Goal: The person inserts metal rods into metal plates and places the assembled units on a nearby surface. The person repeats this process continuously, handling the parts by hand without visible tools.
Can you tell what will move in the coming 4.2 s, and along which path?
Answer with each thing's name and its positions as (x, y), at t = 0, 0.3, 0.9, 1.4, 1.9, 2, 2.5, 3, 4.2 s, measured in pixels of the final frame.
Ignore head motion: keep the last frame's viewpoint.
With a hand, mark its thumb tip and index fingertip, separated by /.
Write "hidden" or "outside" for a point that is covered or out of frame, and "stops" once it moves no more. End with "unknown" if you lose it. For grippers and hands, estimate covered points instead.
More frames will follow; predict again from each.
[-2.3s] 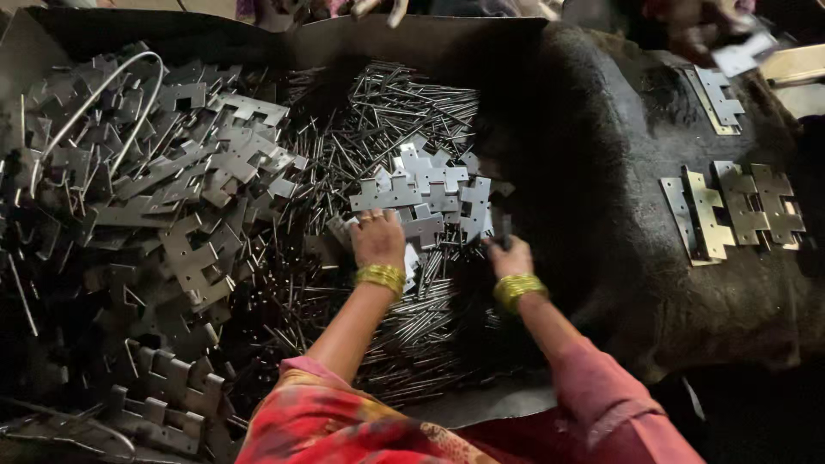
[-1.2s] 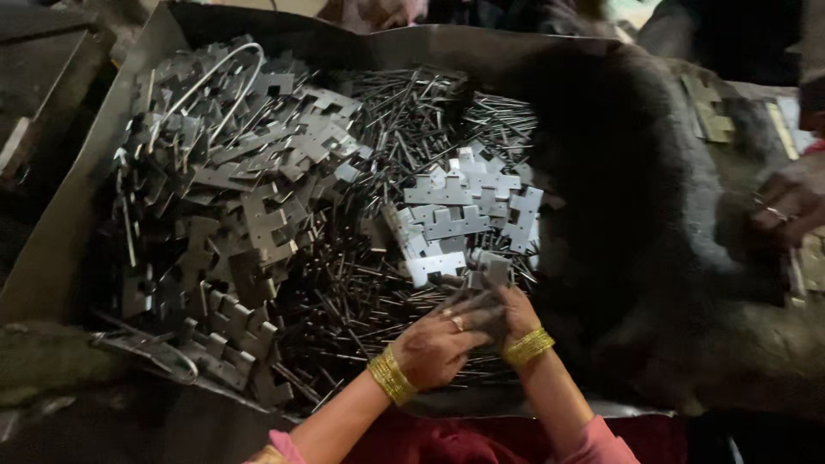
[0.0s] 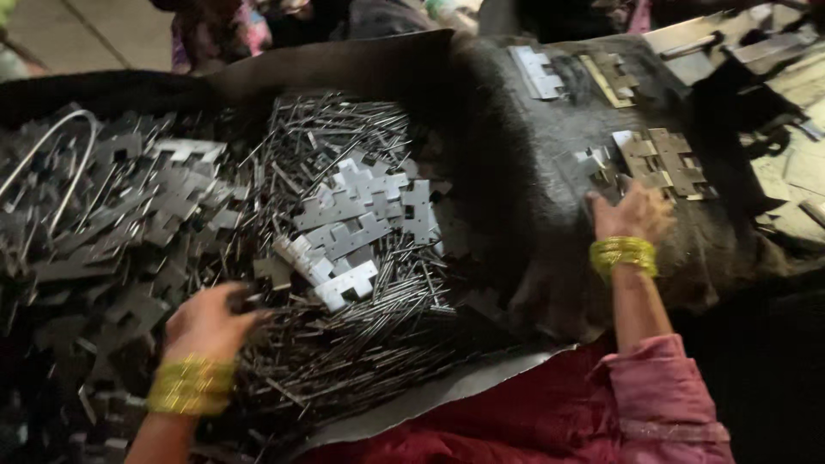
notched steel hinge plate: (596, 170) (594, 188) (594, 188) (594, 188) hidden hidden hidden hidden hidden
notched steel hinge plate: (247, 303) (286, 339) (366, 248) (424, 245) (392, 317) (367, 331) (404, 211) (582, 227) (582, 227)
notched steel hinge plate: hidden hidden hidden (284, 240) (348, 358) (325, 366) (417, 212) (600, 211) (600, 211)
notched steel hinge plate: (272, 272) (272, 272) (272, 272) (272, 272) (272, 272) (272, 272) (283, 327) (413, 316) (393, 277)
left hand: (263, 316)/(244, 290) (322, 295)/(320, 289) (330, 287)/(324, 282) (348, 240)/(345, 237) (397, 319)/(379, 300) (389, 322)/(375, 310) (288, 323)/(278, 306) (395, 310)/(380, 284) (299, 274)/(293, 264)
right hand: (591, 198)/(631, 178) (384, 351)/(393, 286) (418, 250)/(412, 242) (450, 239)/(443, 244) (413, 286)/(406, 283) (392, 293)/(393, 283) (463, 255)/(462, 239) (423, 279)/(421, 278) (387, 264)/(381, 264)

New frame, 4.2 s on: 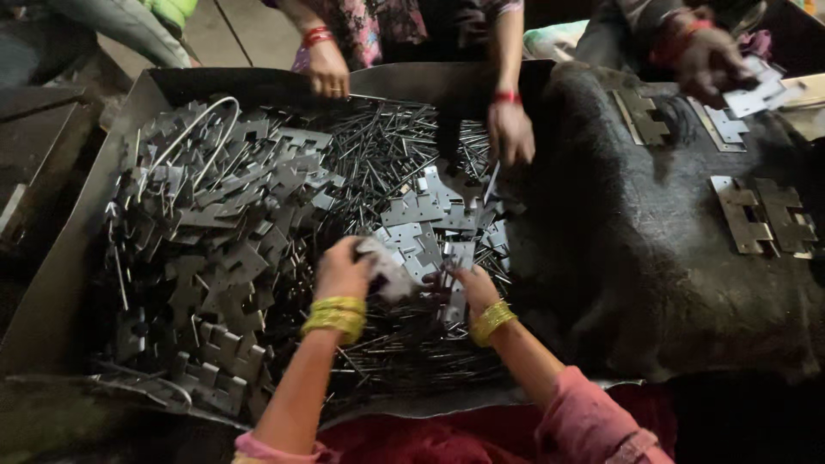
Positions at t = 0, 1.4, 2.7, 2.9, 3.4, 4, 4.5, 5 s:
notched steel hinge plate: (455, 281) (520, 244) hidden hidden hidden hidden hidden hidden
notched steel hinge plate: (384, 267) (523, 242) hidden hidden hidden hidden hidden hidden
notched steel hinge plate: hidden hidden (493, 267) (486, 310) (493, 300) (402, 358) (677, 213) (699, 231)
notched steel hinge plate: hidden hidden hidden (399, 268) (468, 277) (393, 358) (685, 208) (713, 231)
notched steel hinge plate: hidden hidden hidden hidden hidden hidden (260, 405) (461, 322)
left hand: (379, 257)/(375, 247) (253, 288)/(240, 292) (388, 238)/(385, 234) (392, 279)/(391, 269) (459, 261)/(459, 249) (387, 366)/(388, 349) (253, 369)/(233, 360) (431, 342)/(413, 313)
right hand: (452, 267)/(446, 267) (543, 285)/(541, 273) (477, 271)/(469, 270) (480, 293)/(475, 287) (510, 276)/(482, 278) (421, 337)/(413, 310) (679, 243)/(699, 233) (472, 296)/(462, 290)

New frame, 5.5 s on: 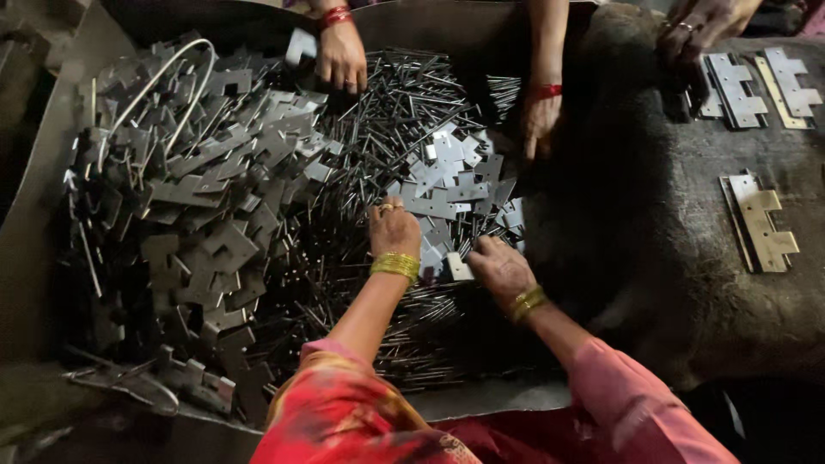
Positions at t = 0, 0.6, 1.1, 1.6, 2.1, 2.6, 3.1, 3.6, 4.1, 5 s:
notched steel hinge plate: (462, 266) (476, 292) (392, 359) (801, 199) hidden hidden hidden hidden hidden hidden
notched steel hinge plate: hidden (431, 317) (381, 353) (819, 198) hidden hidden hidden hidden hidden hidden
notched steel hinge plate: hidden hidden hidden hidden (415, 343) (450, 285) (475, 305) (438, 276) (532, 255) (723, 222)
notched steel hinge plate: hidden hidden hidden hidden hidden (377, 231) (450, 286) (393, 325) (544, 252) (761, 252)
left hand: (406, 215)/(403, 213) (447, 325)/(430, 310) (359, 372)/(347, 338) (256, 354)/(248, 332) (393, 337)/(390, 327) (376, 242)/(376, 234) (437, 300)/(436, 304) (391, 336)/(397, 323) (245, 314)/(247, 314) (383, 250)/(380, 248)
right hand: (478, 269)/(472, 260) (513, 283)/(479, 277) (419, 360)/(412, 348) (804, 224)/outside (478, 325)/(470, 309) (462, 275)/(454, 266) (493, 279)/(466, 284) (413, 297)/(418, 268) (578, 280)/(580, 274) (471, 260)/(465, 252)

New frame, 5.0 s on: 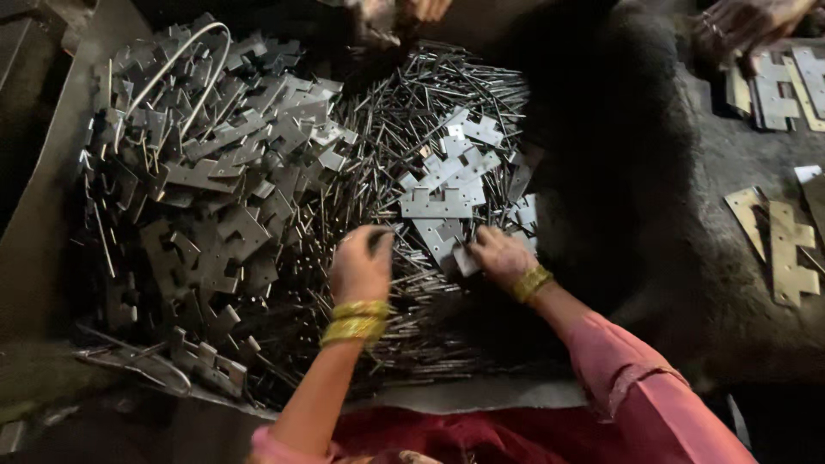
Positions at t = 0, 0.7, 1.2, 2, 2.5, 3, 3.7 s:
notched steel hinge plate: (467, 259) (509, 271) (468, 309) (462, 282) (471, 279) (407, 314) (742, 231)
notched steel hinge plate: hidden (406, 185) (489, 263) (441, 290) (443, 302) (398, 306) (757, 225)
left hand: (391, 242)/(389, 240) (413, 203)/(412, 205) (486, 268)/(511, 225) (435, 297)/(428, 259) (440, 316)/(418, 298) (364, 289)/(367, 260) (385, 274)/(385, 258)
right hand: (479, 256)/(474, 247) (521, 243)/(503, 246) (511, 255)/(456, 263) (463, 266)/(452, 262) (466, 264)/(461, 263) (432, 324)/(427, 308) (739, 240)/(802, 231)

